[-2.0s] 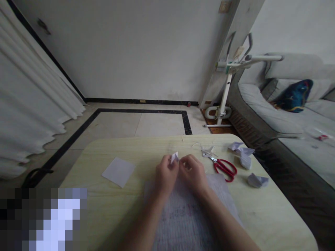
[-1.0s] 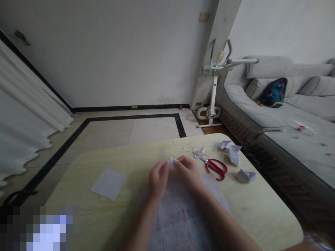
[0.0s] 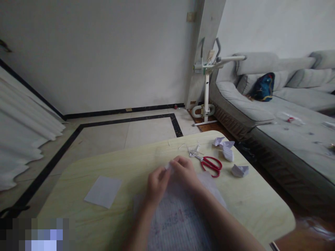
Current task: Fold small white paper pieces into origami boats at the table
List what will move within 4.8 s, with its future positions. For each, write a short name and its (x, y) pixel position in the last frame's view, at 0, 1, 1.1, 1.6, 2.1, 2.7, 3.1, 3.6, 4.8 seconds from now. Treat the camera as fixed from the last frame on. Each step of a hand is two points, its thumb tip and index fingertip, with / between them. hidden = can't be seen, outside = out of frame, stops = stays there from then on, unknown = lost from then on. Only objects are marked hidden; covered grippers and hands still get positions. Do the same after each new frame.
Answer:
small folded white paper: (168, 167) (167, 168) (168, 168) (170, 171) (170, 170) (165, 164) (168, 163) (162, 163) (170, 163)
left hand: (170, 170)/(170, 176) (164, 167)/(164, 178) (165, 168)/(165, 179) (170, 171)/(169, 183) (172, 171)/(171, 183) (166, 167)/(166, 176) (167, 170)/(165, 159) (161, 165)/(164, 170) (164, 166)/(166, 168)

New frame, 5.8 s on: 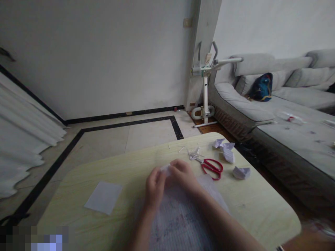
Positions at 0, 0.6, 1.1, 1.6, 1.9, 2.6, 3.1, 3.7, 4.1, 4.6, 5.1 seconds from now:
small folded white paper: (165, 169) (169, 175) (167, 172) (166, 173) (168, 174) (172, 179) (168, 173) (167, 171) (165, 166) (165, 166) (163, 167)
left hand: (165, 171)/(166, 174) (167, 172)/(168, 180) (164, 171)/(163, 181) (161, 170)/(162, 183) (166, 174)/(165, 185) (170, 178)/(167, 190) (167, 173)/(167, 181) (165, 170)/(166, 176) (166, 171)/(167, 179) (162, 169)/(164, 171) (158, 167)/(161, 167)
right hand: (170, 168)/(170, 169) (171, 168)/(172, 171) (166, 171)/(170, 175) (168, 169)/(173, 176) (170, 169)/(173, 176) (171, 174)/(174, 180) (170, 167)/(173, 175) (168, 168)/(172, 176) (169, 164)/(171, 173) (169, 165)/(170, 174) (169, 174)/(169, 164)

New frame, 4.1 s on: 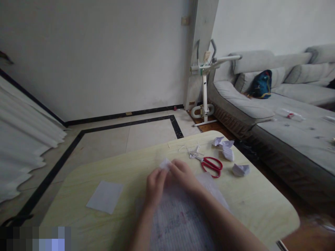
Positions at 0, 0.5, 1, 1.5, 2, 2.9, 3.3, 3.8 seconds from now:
left hand: (166, 170)/(167, 177) (162, 168)/(164, 170) (158, 166)/(161, 166) (160, 167)/(163, 166) (165, 169)/(164, 163) (165, 169)/(166, 169) (167, 169)/(164, 166) (168, 169)/(168, 167)
right hand: (169, 163)/(171, 172) (169, 164)/(170, 173) (169, 173)/(168, 163) (166, 172)/(165, 166) (170, 165)/(168, 167) (171, 163)/(170, 160) stops

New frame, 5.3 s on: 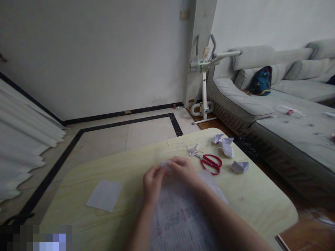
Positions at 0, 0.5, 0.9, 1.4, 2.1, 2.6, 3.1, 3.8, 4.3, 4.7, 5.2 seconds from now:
left hand: (165, 166)/(166, 169) (165, 167)/(166, 168) (166, 166)/(167, 164) (167, 169)/(170, 173) (167, 169)/(169, 177) (169, 170)/(171, 173) (167, 169)/(169, 173) (166, 169)/(168, 173) (166, 168)/(167, 172) (167, 168)/(168, 170) (167, 168)/(169, 170)

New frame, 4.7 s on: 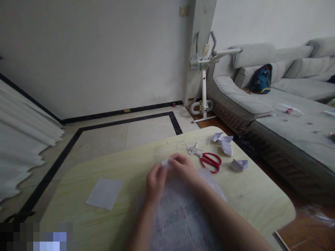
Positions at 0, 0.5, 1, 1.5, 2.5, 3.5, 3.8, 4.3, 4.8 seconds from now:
small folded white paper: (166, 163) (166, 164) (167, 164) (168, 161) (168, 163) (163, 166) (163, 168) stops
left hand: (166, 166)/(168, 168) (167, 166)/(168, 168) (166, 166)/(168, 169) (166, 166)/(168, 169) (165, 168)/(165, 176) (160, 164)/(162, 168) (160, 165)/(160, 169) (157, 165)/(158, 169) (156, 164)/(157, 168)
right hand: (169, 160)/(170, 162) (169, 160)/(170, 163) (170, 160)/(171, 164) (170, 159)/(171, 163) (166, 164)/(170, 170) (163, 171)/(167, 176) (163, 175)/(167, 178) (159, 177)/(165, 181) (162, 174)/(166, 177)

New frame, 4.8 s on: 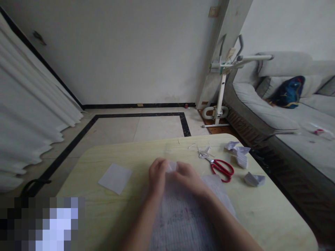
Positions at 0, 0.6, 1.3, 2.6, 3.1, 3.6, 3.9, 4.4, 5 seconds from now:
small folded white paper: (172, 166) (174, 161) (175, 161) (178, 161) stops
left hand: (167, 161)/(167, 165) (170, 161)/(167, 156) (174, 163)/(174, 158) (174, 162)/(174, 160) (173, 162)/(174, 163) (175, 163)/(176, 164) stops
right hand: (172, 172)/(175, 176) (180, 162)/(180, 162) (180, 163)/(176, 158) (181, 159)/(180, 158) (182, 158)/(180, 159) (183, 158)/(181, 159) (182, 158)/(181, 160) (182, 160)/(181, 162) (179, 162)/(178, 164)

